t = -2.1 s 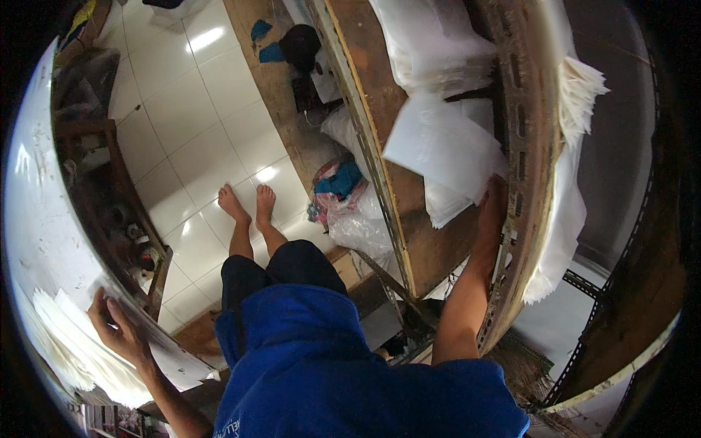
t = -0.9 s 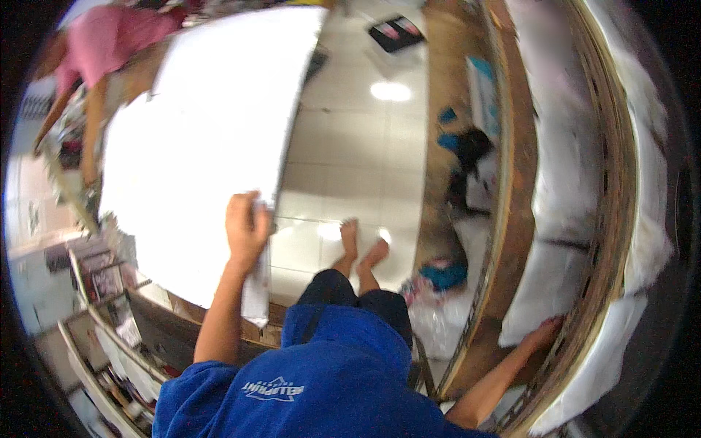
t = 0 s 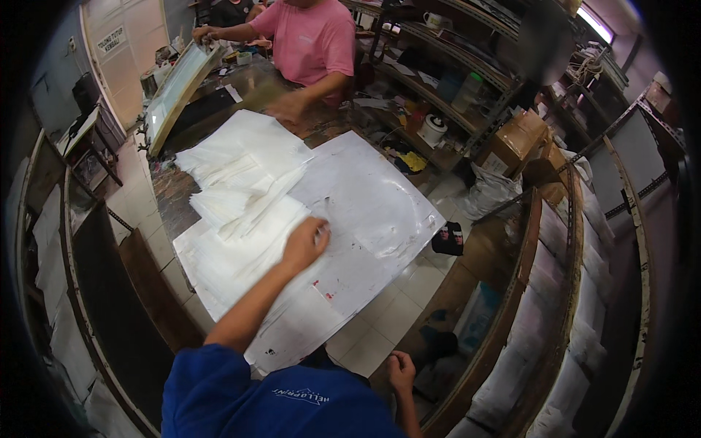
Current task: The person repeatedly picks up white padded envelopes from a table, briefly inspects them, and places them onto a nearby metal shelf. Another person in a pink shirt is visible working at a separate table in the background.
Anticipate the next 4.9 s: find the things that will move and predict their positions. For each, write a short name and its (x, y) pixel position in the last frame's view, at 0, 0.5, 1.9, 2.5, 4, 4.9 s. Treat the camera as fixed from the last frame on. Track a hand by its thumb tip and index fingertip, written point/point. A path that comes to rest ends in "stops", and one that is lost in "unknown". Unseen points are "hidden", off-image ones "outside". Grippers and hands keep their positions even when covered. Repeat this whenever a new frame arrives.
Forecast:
white printed plastic bag: (268, 148) (271, 148) (397, 367) (402, 388) outside outside
left hand: (326, 233)/(325, 225) (288, 176)/(288, 174) (368, 325)/(390, 331) (377, 342)/(395, 349) (342, 357)/(347, 364) (286, 178)/(285, 176)
right hand: (394, 357)/(393, 353) (392, 378)/(392, 375) (403, 401)/(425, 390) (404, 418)/(418, 408) outside (376, 422)/(379, 419)

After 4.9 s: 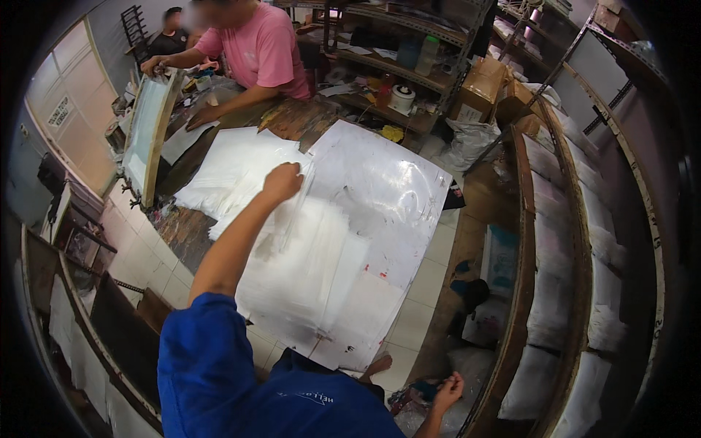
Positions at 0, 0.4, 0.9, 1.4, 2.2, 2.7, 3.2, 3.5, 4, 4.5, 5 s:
white printed plastic bag: (268, 162) (277, 165) (407, 268) (493, 429) hidden hidden hidden hidden hidden hidden hidden
white printed plastic bag: hidden hidden hidden hidden hidden hidden (257, 164) (257, 164) (332, 178) outside hidden
left hand: (299, 180)/(296, 179) (287, 181)/(286, 181) (401, 325)/(396, 321) (415, 433)/(420, 427) (363, 437)/(367, 433) (354, 425)/(357, 421) (349, 373)/(347, 365) (319, 213)/(317, 204) (327, 204)/(323, 203) (383, 390)/(392, 390) (344, 402)/(355, 398)
right hand: (454, 379)/(455, 375) (442, 387)/(443, 384) (412, 333)/(419, 322) unknown

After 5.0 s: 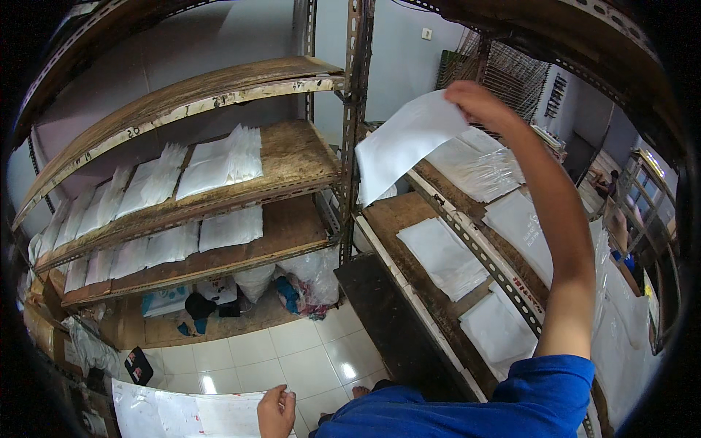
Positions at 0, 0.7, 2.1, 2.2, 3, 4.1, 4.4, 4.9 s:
white printed plastic bag: (407, 140) (463, 139) hidden hidden hidden (485, 145) stops
white printed plastic bag: hidden hidden hidden hidden hidden (193, 351) (236, 329) (556, 169)
left hand: (290, 395)/(284, 387) (297, 392)/(289, 385) outside outside outside (217, 400)/(219, 400) (260, 425)/(259, 410) (330, 404)/(334, 402)
right hand: (443, 99)/(443, 104) (488, 140)/(494, 140) (241, 312)/(242, 314) (252, 315)/(253, 317) (336, 357)/(340, 357) (204, 395)/(214, 389) (249, 319)/(241, 314) (604, 163)/(601, 163)

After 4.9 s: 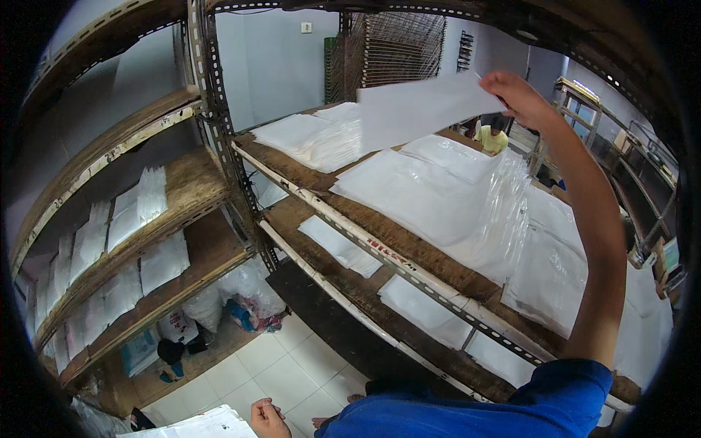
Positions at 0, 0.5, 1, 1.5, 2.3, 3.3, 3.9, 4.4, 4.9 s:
white printed plastic bag: (422, 109) (454, 157) (449, 151) hidden hidden hidden hidden hidden hidden
white printed plastic bag: hidden hidden hidden hidden hidden outside outside outside (253, 436)
left hand: (267, 402)/(273, 400) (285, 379)/(287, 376) (290, 392)/(291, 391) outside unknown
right hand: (484, 84)/(482, 86) (503, 150)/(506, 158) (501, 129)/(504, 127) (248, 328)/(216, 317) (221, 405)/(217, 403) outside (248, 432)/(245, 429) (283, 413)/(283, 410) (275, 406)/(277, 406)

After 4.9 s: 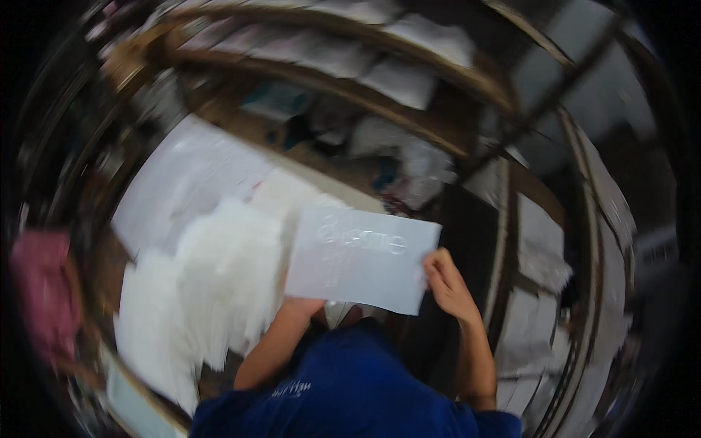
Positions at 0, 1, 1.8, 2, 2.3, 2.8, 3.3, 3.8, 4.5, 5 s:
white printed plastic bag: (361, 260) (627, 278) (620, 270) hidden hidden hidden hidden hidden hidden hidden
white printed plastic bag: hidden hidden hidden hidden (147, 309) (147, 309) (171, 271) (258, 308) (324, 317) (344, 329)
left hand: (298, 255)/(318, 241) (339, 275)/(351, 281) (335, 306)/(345, 308) (346, 317)/(355, 318) (335, 328)/(346, 327) (181, 293)/(177, 290) (191, 255)/(189, 252) (317, 364)/(312, 355) (307, 355)/(312, 340) (294, 354)/(305, 330)
right hand: (428, 264)/(427, 266) (632, 301)/(628, 310) (625, 307)/(627, 307) (644, 269)/(646, 266) (595, 254)/(602, 241) (382, 321)/(382, 307) (388, 342)/(389, 334) (315, 336)/(306, 328) (365, 339)/(362, 339) (391, 349)/(385, 346)

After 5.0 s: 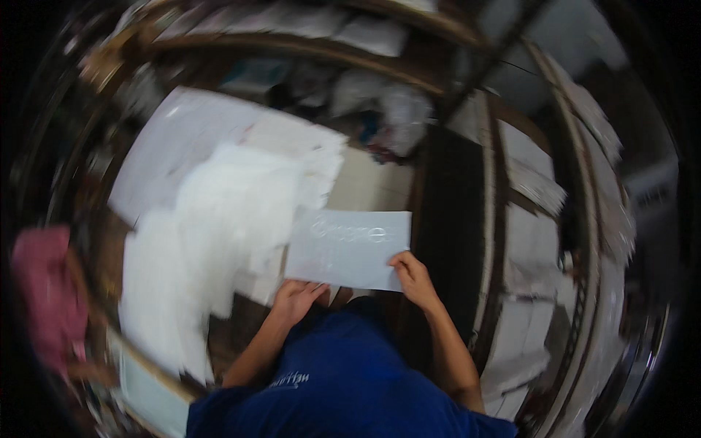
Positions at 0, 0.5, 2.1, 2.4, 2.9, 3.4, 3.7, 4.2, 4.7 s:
white printed plastic bag: (349, 250) (564, 186) hidden hidden hidden hidden hidden hidden hidden
white printed plastic bag: hidden hidden hidden (135, 285) (144, 260) (166, 238) (245, 242) (302, 254) (353, 260)
left hand: (303, 285)/(311, 261) (343, 258)/(359, 238) (335, 269)/(340, 260) (283, 276)/(282, 263) (174, 233)/(167, 232) (198, 227)/(196, 226) (308, 270)/(303, 263) (358, 297)/(352, 294) (345, 306)/(339, 306)
right hand: (400, 265)/(394, 263) (563, 162)/(560, 148) (623, 162)/(622, 148) (452, 144)/(456, 130) (405, 227)/(406, 222) (364, 262)/(359, 247) (325, 264)/(314, 244) (366, 264)/(359, 260) (405, 257)/(400, 256)

